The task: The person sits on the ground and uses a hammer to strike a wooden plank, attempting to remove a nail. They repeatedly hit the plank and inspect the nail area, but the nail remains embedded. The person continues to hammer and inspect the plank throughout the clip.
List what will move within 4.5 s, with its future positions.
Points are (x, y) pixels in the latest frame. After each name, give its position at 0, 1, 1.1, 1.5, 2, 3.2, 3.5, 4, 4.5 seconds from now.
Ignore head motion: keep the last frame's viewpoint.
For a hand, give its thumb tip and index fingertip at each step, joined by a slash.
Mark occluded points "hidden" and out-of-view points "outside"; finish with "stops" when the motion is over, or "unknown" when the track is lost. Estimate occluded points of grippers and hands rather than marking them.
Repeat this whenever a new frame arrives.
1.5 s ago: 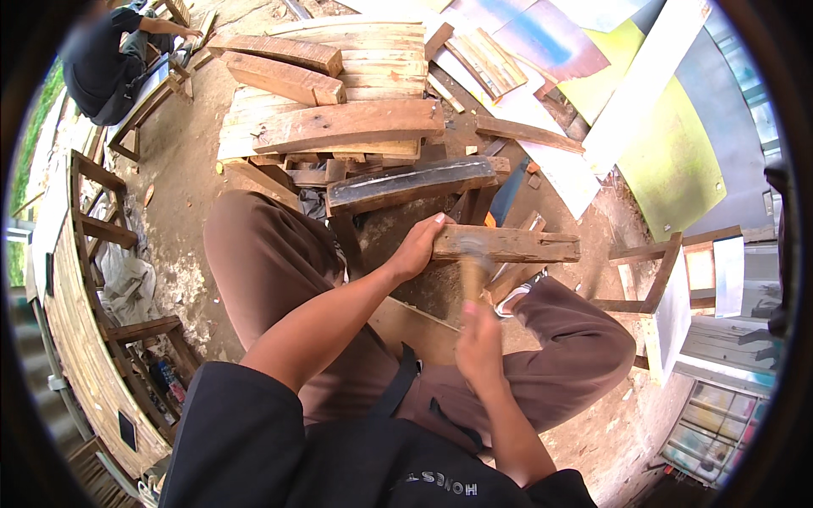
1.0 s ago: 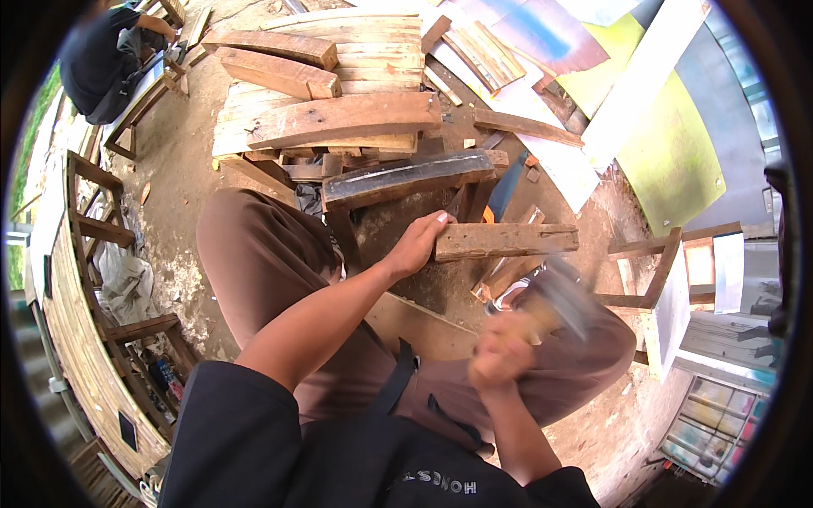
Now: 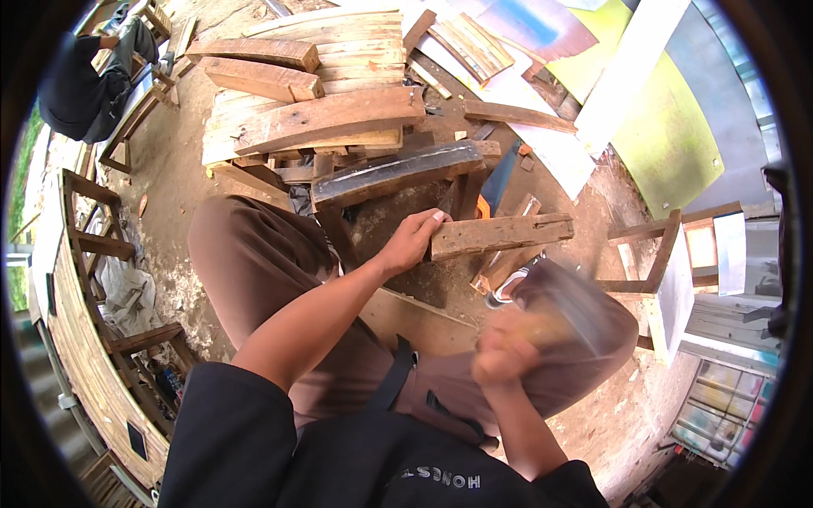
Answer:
claw hammer with wooden handle: (546, 326) (576, 237) (559, 248) (531, 251) (527, 260) stops
cracked brown wooden plank: (500, 235) (504, 213) (508, 206) (512, 203) (509, 200) (518, 150) (514, 150) (501, 162) (495, 171)
left hand: (439, 215)/(447, 230) (451, 206)/(455, 202) (459, 210)/(463, 200) (465, 232)/(473, 198) (460, 233)/(471, 186) (426, 135)/(422, 118) (424, 131)/(416, 121) (343, 134)/(396, 133) (361, 133)/(411, 141)
right hand: (523, 338)/(504, 329) (559, 245)/(558, 249) (540, 257)/(541, 262) (526, 272)/(524, 275) (548, 208)/(547, 212) (592, 171)/(590, 154) (590, 171)/(590, 152) (577, 185)/(570, 160) (585, 181)/(567, 176)

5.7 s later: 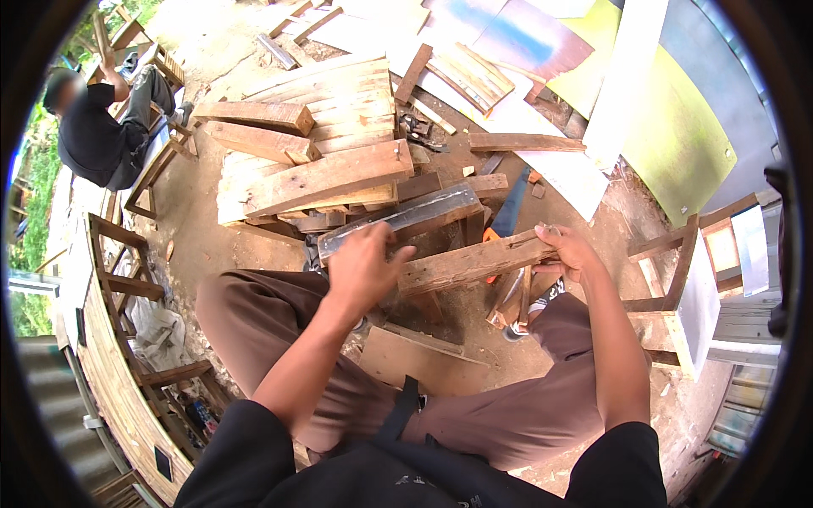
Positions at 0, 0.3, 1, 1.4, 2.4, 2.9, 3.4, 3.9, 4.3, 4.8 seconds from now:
cracked brown wooden plank: (475, 263) (471, 256) (516, 284) (468, 287) (449, 281) (449, 278) (449, 279) (448, 283) (453, 290) (442, 295)
wooden frame with black-painted beam: (404, 220) (408, 218) (471, 233) (459, 237) (452, 238) stops
left hand: (407, 258)/(384, 239) (378, 256)/(358, 213) (436, 251)/(434, 209) (409, 235)/(407, 211) (330, 216)/(375, 212) (318, 218)/(371, 210) (320, 216)/(371, 211) (336, 212)/(374, 212) (374, 222)/(374, 208) (365, 222)/(372, 212)
right hand: (537, 227)/(535, 236) (536, 235)/(535, 237) (589, 274)/(582, 267) (539, 281)/(528, 278) (522, 271)/(513, 262) (519, 267)/(511, 259) (522, 268)/(512, 264) (525, 273)/(515, 269) (530, 278)/(520, 277) (512, 280)/(505, 278)

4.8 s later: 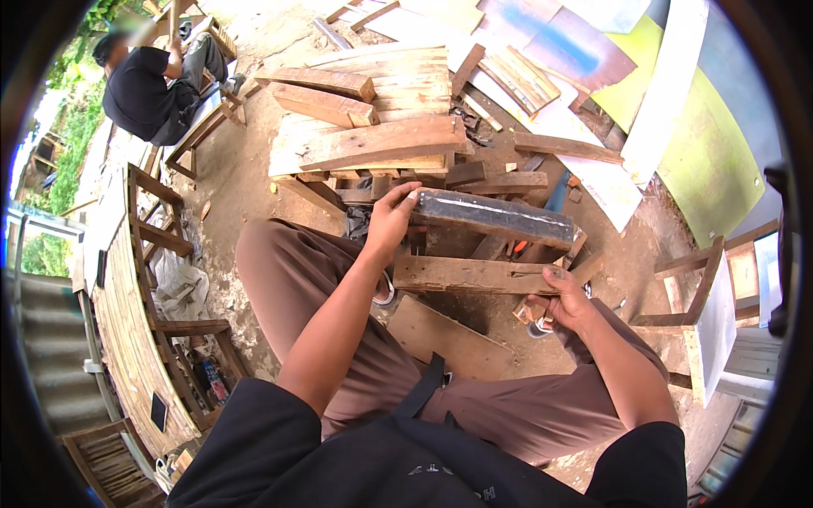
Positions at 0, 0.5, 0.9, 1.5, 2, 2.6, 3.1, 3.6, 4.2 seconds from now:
cracked brown wooden plank: (476, 276) (477, 271) (479, 274) (485, 279) (494, 273) (495, 288) (489, 291) (475, 290) (491, 281)
short brown wooden post: (584, 271) (584, 271) (584, 271) (584, 271) (584, 271) (584, 271) (584, 271) (599, 280) (644, 273)
left hand: (413, 191)/(421, 184) (394, 183)/(421, 187) (426, 215)/(410, 186) (436, 224)/(432, 191) (466, 287)/(470, 215) (449, 300)/(447, 265) (445, 300)/(436, 267) (431, 294)/(432, 259) (450, 291)/(439, 259)
right hand: (546, 268)/(538, 267) (547, 265)/(537, 267) (540, 271)/(533, 267) (538, 296)/(536, 281) (540, 295)/(537, 281) (544, 294)/(535, 290) (590, 290)/(585, 296) (559, 288)/(566, 299) (608, 277)/(621, 268)

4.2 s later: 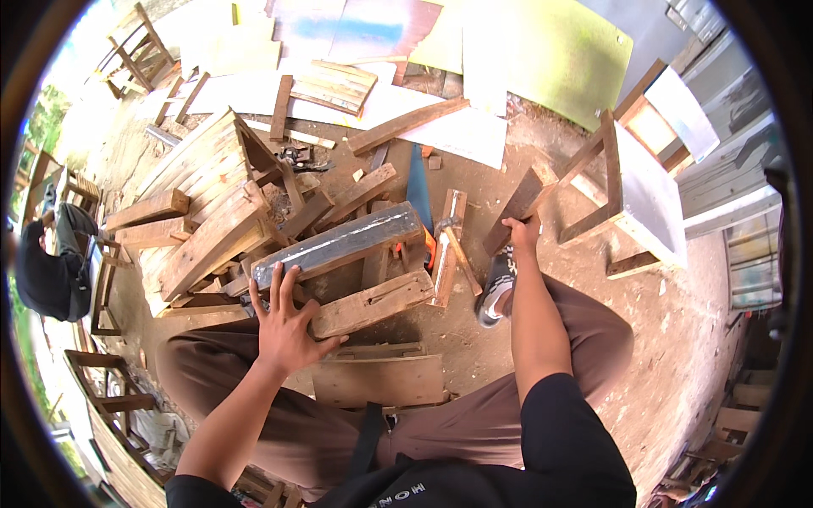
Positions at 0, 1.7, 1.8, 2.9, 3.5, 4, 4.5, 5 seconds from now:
cracked brown wooden plank: (372, 305) (368, 311) (370, 311) (383, 302) (386, 303) (378, 280) (357, 287) (355, 285)
short brown wooden post: (520, 210) (407, 329) (408, 329) hidden hidden (346, 324) stops
left hand: (340, 336)/(314, 313) (336, 345)/(311, 317) (337, 345)/(311, 317) (349, 338)/(328, 300) (354, 332)/(329, 294) (306, 268)/(275, 243) (253, 264)/(253, 262) (339, 304)/(315, 260)
right hand: (504, 221)/(514, 204) (418, 323)/(417, 279) (418, 322)/(418, 278) (433, 310)/(419, 247) (435, 318)/(416, 276) (440, 289)/(431, 254) (421, 306)/(406, 265) (410, 302)/(388, 261)

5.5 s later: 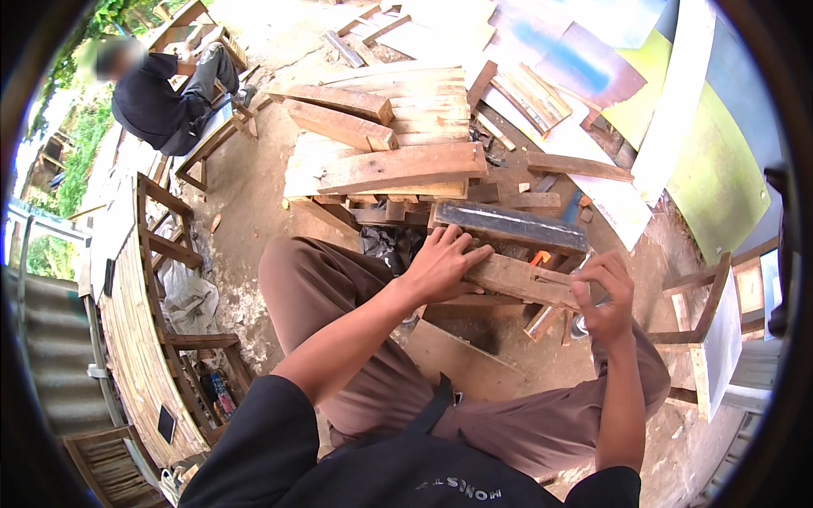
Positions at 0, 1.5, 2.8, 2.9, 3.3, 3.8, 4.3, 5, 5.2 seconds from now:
cracked brown wooden plank: (513, 277) (517, 276) (511, 282) (512, 280) (511, 278) (509, 280) (509, 286) (503, 291) (505, 292)
short brown wooden post: (480, 301) (561, 319) (539, 321) (539, 319) (541, 313) (541, 313) (528, 320) stops
left hand: (476, 292)/(490, 250) (490, 292)/(501, 253) (480, 300)/(494, 254) (481, 299)/(494, 253) (479, 297)/(488, 251) (477, 298)/(488, 254) (480, 302)/(494, 259) (433, 295)/(487, 261) (435, 295)/(492, 266)
right hand: (562, 295)/(568, 272) (542, 332)/(558, 304) (540, 320)/(546, 295) (542, 318)/(549, 292) (545, 313)/(554, 285) (541, 320)/(548, 290) (541, 322)/(548, 295) (545, 325)/(557, 291) (552, 325)/(562, 294)

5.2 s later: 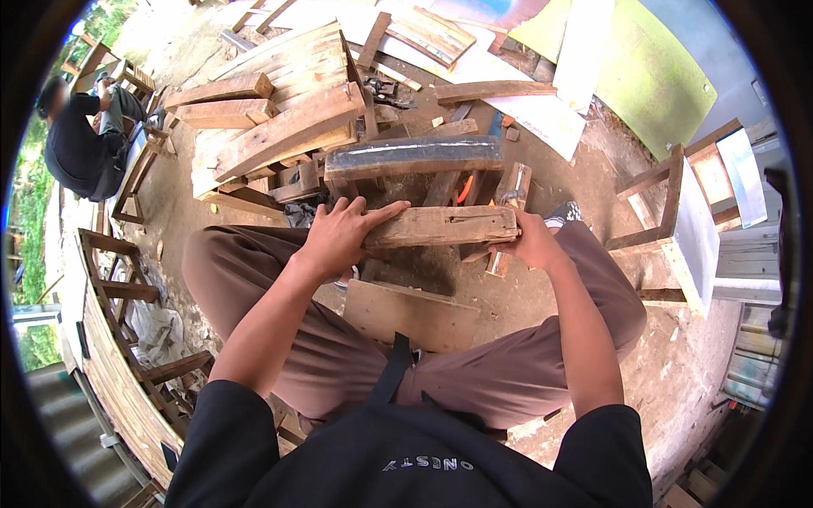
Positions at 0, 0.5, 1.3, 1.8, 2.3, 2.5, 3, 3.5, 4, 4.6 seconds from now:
left hand: (356, 248)/(404, 202) (355, 266)/(404, 202) (343, 261)/(389, 205) (351, 263)/(394, 207) (346, 266)/(396, 206) (369, 265)/(393, 208) (381, 257)/(388, 210) (382, 258)/(392, 212) (383, 263)/(395, 213) (366, 262)/(377, 211)
right hand: (493, 249)/(496, 214) (492, 251)/(497, 219) (485, 255)/(489, 222) (487, 254)/(490, 219) (486, 253)/(490, 220) (488, 257)/(489, 219) (489, 254)/(489, 218) (490, 255)/(487, 219) (492, 256)/(496, 222) (479, 256)/(480, 221)

